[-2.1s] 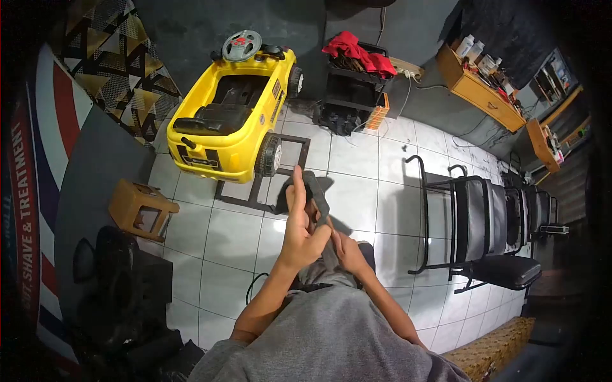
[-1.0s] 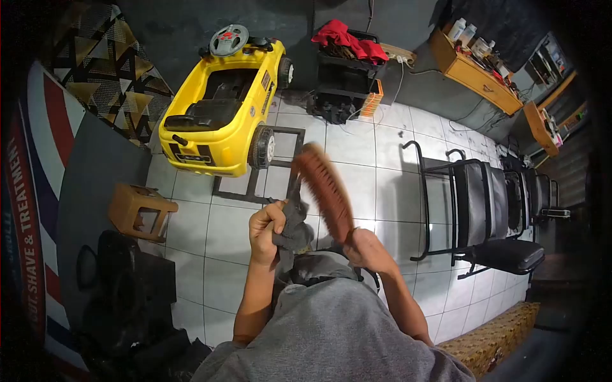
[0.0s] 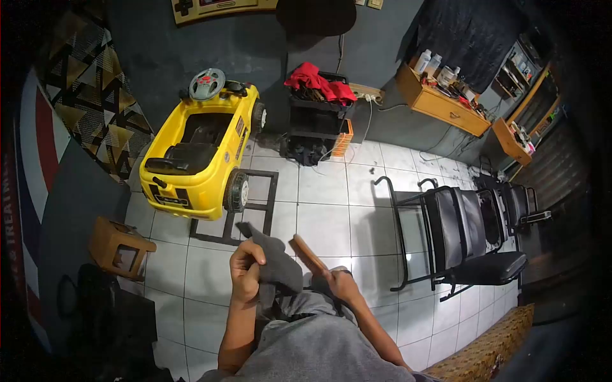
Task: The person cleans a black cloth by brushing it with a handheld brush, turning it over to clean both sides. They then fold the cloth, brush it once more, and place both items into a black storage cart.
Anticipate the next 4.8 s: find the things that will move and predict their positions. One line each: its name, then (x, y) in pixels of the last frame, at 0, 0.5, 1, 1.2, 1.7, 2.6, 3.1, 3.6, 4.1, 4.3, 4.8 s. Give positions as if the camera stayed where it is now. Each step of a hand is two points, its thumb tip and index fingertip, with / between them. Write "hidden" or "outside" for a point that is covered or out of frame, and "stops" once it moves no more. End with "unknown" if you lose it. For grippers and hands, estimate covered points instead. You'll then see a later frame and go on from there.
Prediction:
dark gray-black cloth: (277, 265) (283, 261) (273, 262) (265, 258) (277, 262) (262, 241) (270, 226) (217, 226) (217, 225) (223, 223) (256, 258)
wooden hand brush with reddish bristles: (309, 257) (293, 248) (297, 224) (291, 256) (289, 236) (306, 248) (295, 243) (279, 237) (301, 218) (275, 225) (285, 228)
left hand: (261, 263)/(264, 261) (268, 261)/(272, 252) (264, 270)/(267, 254) (256, 272)/(256, 248) (275, 272)/(254, 213) (266, 251)/(226, 202) (275, 240)/(229, 193) (256, 240)/(200, 213) (238, 228)/(188, 218) (248, 227)/(196, 215) (274, 266)/(242, 240)
right hand: (324, 270)/(328, 278) (319, 269)/(324, 276) (324, 260)/(324, 277) (309, 271)/(315, 279) (315, 263)/(313, 281) (320, 269)/(325, 280) (315, 265)/(314, 278) (306, 267)/(308, 290) (313, 256)/(311, 279) (297, 267)/(297, 281) (291, 290)/(295, 270)

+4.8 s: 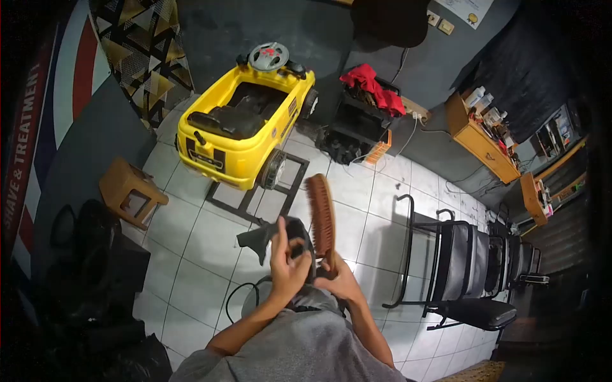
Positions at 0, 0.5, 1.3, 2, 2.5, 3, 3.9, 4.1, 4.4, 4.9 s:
dark gray-black cloth: (290, 239) (307, 270) (307, 251) (290, 258) (309, 204) (332, 238) (347, 267) (335, 327) (380, 339) (333, 368)
wooden hand brush with reddish bristles: (322, 218) (330, 234) (339, 253) (325, 241) (383, 296) (418, 264) (406, 328) (343, 317) (431, 351) (347, 349)
left hand: (305, 251)/(281, 218) (285, 260)/(284, 250) (279, 271)/(286, 265) (269, 267)/(281, 261) (287, 252)/(299, 233) (277, 240)/(300, 212) (310, 302)/(332, 286) (295, 327)/(309, 319) (335, 350)/(357, 338) (312, 370)/(316, 368)
right hand: (311, 279)/(318, 261) (335, 280)/(343, 277) (345, 277)/(348, 273) (340, 270)/(337, 262) (364, 258)/(358, 246) (385, 245)/(377, 237) (390, 307)/(385, 299) (362, 336)/(360, 330) (406, 348)/(406, 340) (364, 372)/(362, 363)

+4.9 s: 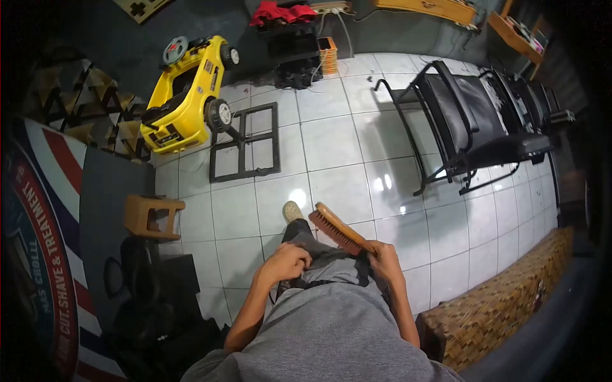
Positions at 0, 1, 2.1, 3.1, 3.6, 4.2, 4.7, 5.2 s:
dark gray-black cloth: (328, 256) (389, 234) (323, 229) (352, 208) (361, 203) (355, 196) (333, 202) (344, 215)
wooden hand brush with reddish bristles: (338, 229) (422, 238) (410, 212) (385, 225) (417, 211) (428, 208) (402, 217) (373, 233)
left hand: (301, 263)/(308, 260) (431, 232)/(430, 232) (378, 218)/(380, 216) (416, 195)/(417, 187) (416, 225)/(424, 218) (397, 224)/(398, 185) (372, 215)/(362, 173) (367, 193)/(344, 152)
right hand: (374, 254)/(366, 242) (416, 270)/(398, 275) (410, 252)/(397, 263) (391, 251)/(387, 255) (422, 256)/(402, 261) (419, 254)/(400, 267) (401, 249)/(391, 261) (381, 255)/(379, 265)

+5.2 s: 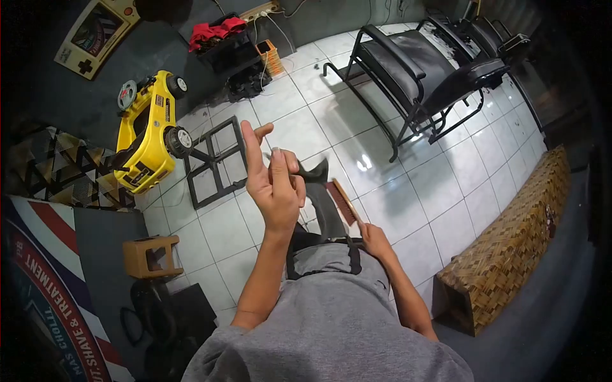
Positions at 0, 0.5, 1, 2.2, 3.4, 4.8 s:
dark gray-black cloth: (320, 199) (371, 196) (371, 196) (378, 196) (388, 204) (457, 227)
wooden hand brush with reddish bristles: (343, 202) (352, 193) (384, 209) (363, 210) (388, 230) (419, 224)
left hand: (284, 151)/(254, 123) (327, 195)/(328, 181) (363, 212)/(363, 206) (359, 201)/(358, 194) (371, 198)/(367, 198) (449, 191)/(452, 194)
right hand: (358, 221)/(361, 233) (366, 216)/(364, 232) (386, 232)/(377, 245) (358, 215)/(351, 219) (382, 246)/(375, 251) (415, 248)/(406, 254)

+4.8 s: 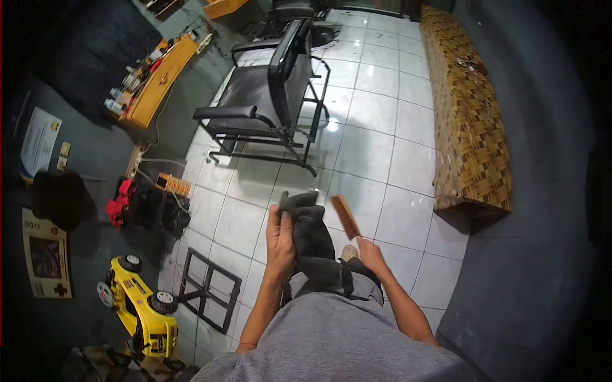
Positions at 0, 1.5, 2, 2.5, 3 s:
dark gray-black cloth: (310, 234) (157, 231) (145, 222) (141, 208) (142, 215)
wooden hand brush with reddish bristles: (345, 218) (201, 212) (216, 217) (184, 211) (165, 196)
left hand: (288, 211)/(296, 208) (145, 226)/(150, 223) (124, 220)/(127, 217) (129, 206)/(119, 203) (135, 205)/(125, 207)
right hand: (358, 238)/(360, 246) (215, 223)/(223, 236) (223, 219)/(234, 221) (195, 219)/(207, 227) (181, 211)/(190, 224)

